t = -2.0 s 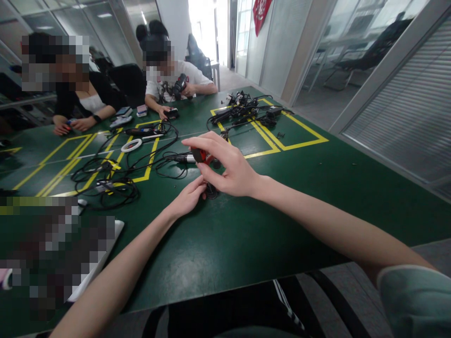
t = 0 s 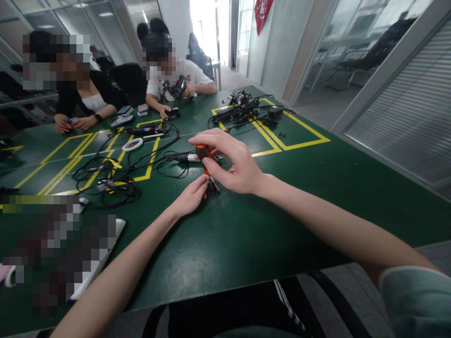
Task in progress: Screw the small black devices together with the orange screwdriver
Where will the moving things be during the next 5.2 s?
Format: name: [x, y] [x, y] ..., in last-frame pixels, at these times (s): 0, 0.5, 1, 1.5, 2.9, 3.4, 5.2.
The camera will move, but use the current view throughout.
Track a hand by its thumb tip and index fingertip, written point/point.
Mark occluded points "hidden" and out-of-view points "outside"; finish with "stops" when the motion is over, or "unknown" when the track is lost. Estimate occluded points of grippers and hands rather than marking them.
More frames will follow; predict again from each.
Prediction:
left hand: [211, 181]/[209, 192] [210, 181]/[208, 192] [209, 181]/[208, 191] [208, 182]/[211, 189] [204, 186]/[209, 190] [187, 177]/[180, 181] [142, 176]/[144, 178]

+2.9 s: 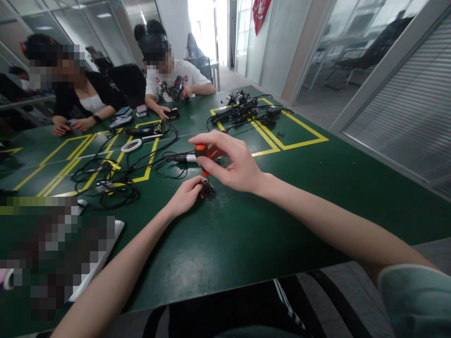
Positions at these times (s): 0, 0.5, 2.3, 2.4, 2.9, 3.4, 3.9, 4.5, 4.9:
left hand: [203, 186]/[208, 190] [186, 178]/[179, 182] [141, 177]/[143, 179] [143, 176]/[145, 176] [204, 181]/[204, 181] [208, 186]/[206, 184] [209, 185]/[208, 183] [209, 188]/[211, 185] [209, 197]/[212, 185]

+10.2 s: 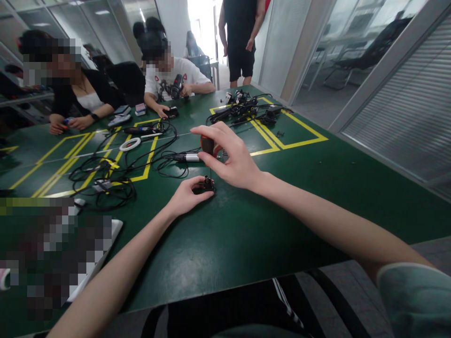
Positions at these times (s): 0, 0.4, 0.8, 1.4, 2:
right hand: [200, 153]/[188, 136] [201, 156]/[189, 140] [202, 152]/[191, 139] [203, 150]/[187, 134] [208, 148]/[194, 136]

